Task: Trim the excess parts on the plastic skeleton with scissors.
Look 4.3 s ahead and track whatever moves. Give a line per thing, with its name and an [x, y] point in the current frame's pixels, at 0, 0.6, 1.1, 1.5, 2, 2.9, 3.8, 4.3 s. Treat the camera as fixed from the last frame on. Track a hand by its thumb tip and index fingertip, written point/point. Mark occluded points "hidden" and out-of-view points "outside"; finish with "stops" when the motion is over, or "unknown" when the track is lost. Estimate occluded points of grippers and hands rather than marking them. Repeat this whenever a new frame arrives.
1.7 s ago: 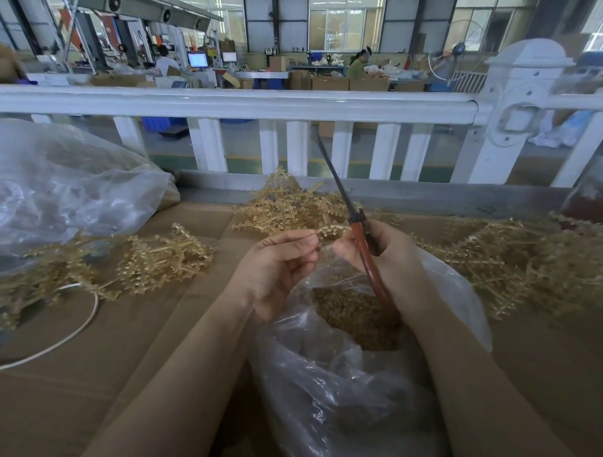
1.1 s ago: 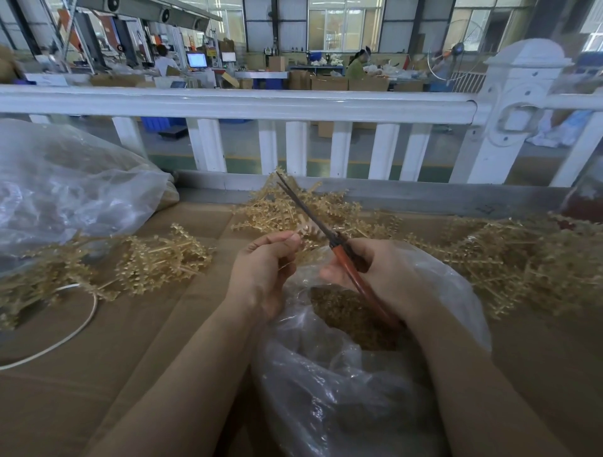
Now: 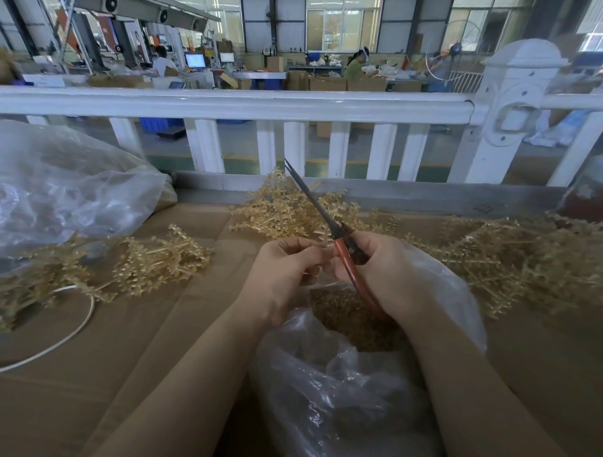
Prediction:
red-handled scissors: [341, 239] [351, 232] [337, 247] [335, 245] [336, 244] [337, 245] [349, 230] [344, 234]
golden plastic skeleton: [319, 258] [283, 205] [276, 207] [279, 205] [283, 207] [289, 212] [318, 224] [307, 224]
left hand: [332, 256]/[329, 254] [300, 225]/[299, 222] [289, 227]/[288, 224] [290, 227]/[290, 224] [298, 225]/[297, 223] [304, 232]/[302, 226] [332, 255]/[329, 249] [330, 245]/[323, 249]
right hand: [322, 262]/[321, 243] [319, 250]/[338, 243] [309, 267]/[334, 251] [308, 266]/[330, 249] [313, 266]/[334, 248] [317, 266]/[337, 259] [323, 246]/[334, 257] [325, 253]/[336, 261]

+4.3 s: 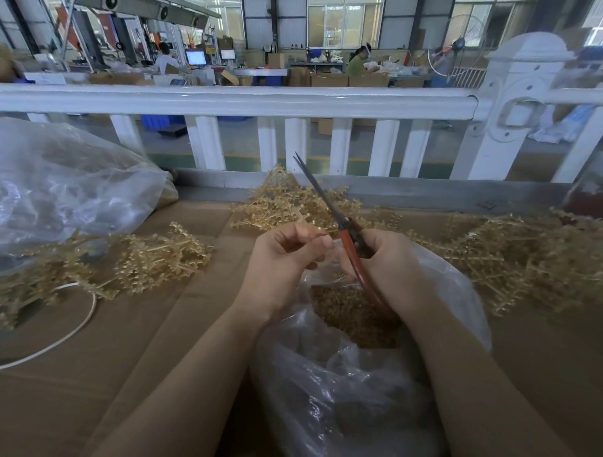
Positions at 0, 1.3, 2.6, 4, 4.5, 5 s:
red-handled scissors: [346, 231] [344, 243] [345, 241] [343, 242] [343, 243] [357, 230]
left hand: [332, 242]/[325, 246] [297, 228]/[309, 232] [301, 222]/[307, 220] [294, 217]/[301, 220] [295, 217]/[303, 218] [280, 214]/[287, 213]
right hand: [327, 250]/[338, 258] [321, 259]/[345, 251] [323, 262]/[344, 250] [323, 264]/[346, 262] [318, 262]/[347, 263] [337, 246]/[351, 248]

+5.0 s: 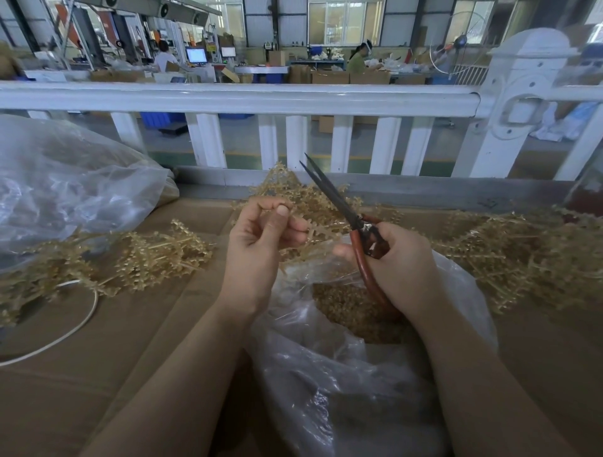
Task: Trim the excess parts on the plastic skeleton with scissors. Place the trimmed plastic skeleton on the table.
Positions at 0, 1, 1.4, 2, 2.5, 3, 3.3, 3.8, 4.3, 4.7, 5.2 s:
red-handled scissors: [359, 228] [357, 233] [353, 234] [374, 209] [375, 206] [363, 213] [361, 214] [351, 219] [351, 221] [339, 240] [338, 239]
golden plastic skeleton: hidden hidden [308, 253] [305, 208] [323, 219] [316, 229] [314, 229] [309, 231] [274, 210] [262, 207] [260, 207]
left hand: [282, 211]/[288, 211] [208, 204]/[200, 209] [312, 254]/[308, 243] [272, 202]/[288, 209] [315, 224]/[307, 230] [330, 254]/[330, 255] [337, 252]/[334, 255] [337, 250]/[334, 251] [301, 222]/[303, 211] [295, 220]/[289, 214] [293, 221]/[284, 212]
right hand: [338, 244]/[352, 246] [343, 241]/[369, 244] [354, 248]/[369, 247] [348, 230]/[354, 231] [340, 238]/[358, 233] [333, 245]/[347, 235] [328, 241]/[346, 235] [334, 251]/[342, 236] [326, 248]/[347, 237] [313, 267]/[345, 251] [318, 269]/[354, 253]

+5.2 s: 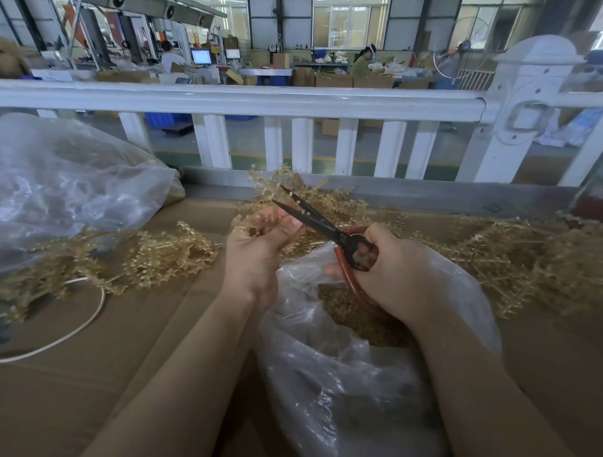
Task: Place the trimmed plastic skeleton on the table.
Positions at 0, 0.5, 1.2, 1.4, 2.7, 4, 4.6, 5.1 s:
golden plastic skeleton: [268, 207] [268, 208] [268, 209] [267, 209] [267, 211] [283, 218] [295, 225] [300, 239]
left hand: [300, 222]/[291, 213] [302, 222]/[297, 213] [306, 221]/[301, 213] [304, 222]/[300, 214] [288, 228]/[287, 218] [298, 220]/[299, 217] [310, 227]/[310, 230] [312, 230]/[312, 223]

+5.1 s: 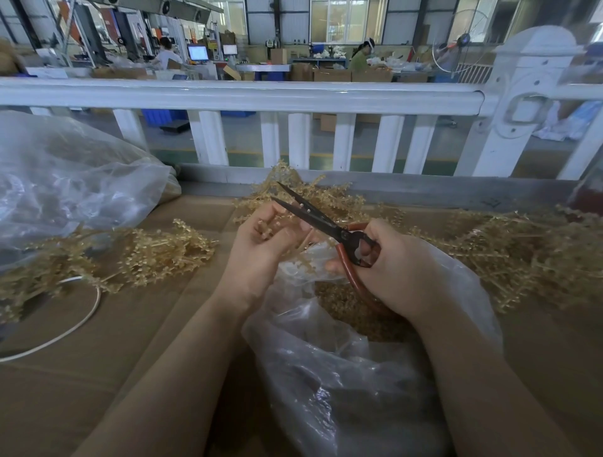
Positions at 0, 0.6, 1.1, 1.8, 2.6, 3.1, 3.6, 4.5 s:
red-handled scissors: [345, 236] [344, 237] [342, 238] [344, 238] [357, 219] [367, 211] [343, 235] [342, 241]
golden plastic skeleton: [296, 236] [299, 235] [298, 238] [300, 239] [314, 235] [314, 222] [276, 205] [276, 216]
left hand: [308, 227]/[307, 219] [306, 225]/[312, 227] [309, 230]/[317, 230] [309, 232]/[315, 232] [331, 253]/[326, 240] [325, 245]/[326, 246] [301, 226]/[296, 219] [299, 229]/[298, 227]
right hand: [326, 265]/[359, 252] [326, 268]/[356, 252] [320, 265]/[340, 241] [322, 266]/[359, 256] [336, 244]/[339, 249] [336, 230]/[345, 239] [323, 261]/[346, 244] [324, 263]/[351, 251]

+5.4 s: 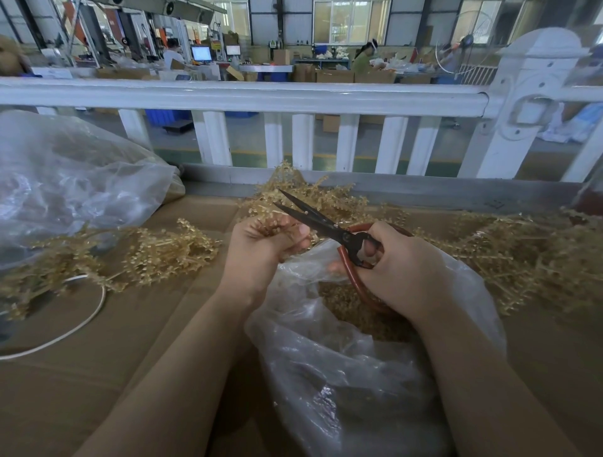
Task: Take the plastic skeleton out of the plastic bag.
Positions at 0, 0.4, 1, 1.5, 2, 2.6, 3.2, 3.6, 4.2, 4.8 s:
golden plastic skeleton: [283, 219] [276, 214] [284, 215] [298, 222] [302, 221] [302, 219] [302, 215] [306, 220] stops
left hand: [305, 231]/[304, 231] [308, 230]/[304, 227] [296, 223]/[299, 217] [308, 229]/[306, 228] [310, 228]/[307, 229] [312, 228]/[309, 219] [298, 214]/[305, 212] [305, 219]/[311, 214] stops
right hand: [337, 259]/[369, 258] [329, 264]/[351, 250] [328, 262]/[356, 251] [337, 257]/[351, 239] [331, 257]/[353, 242] [335, 259]/[347, 239] [332, 259]/[356, 252] [341, 257]/[350, 240] [329, 262]/[346, 246] [329, 259]/[346, 243]

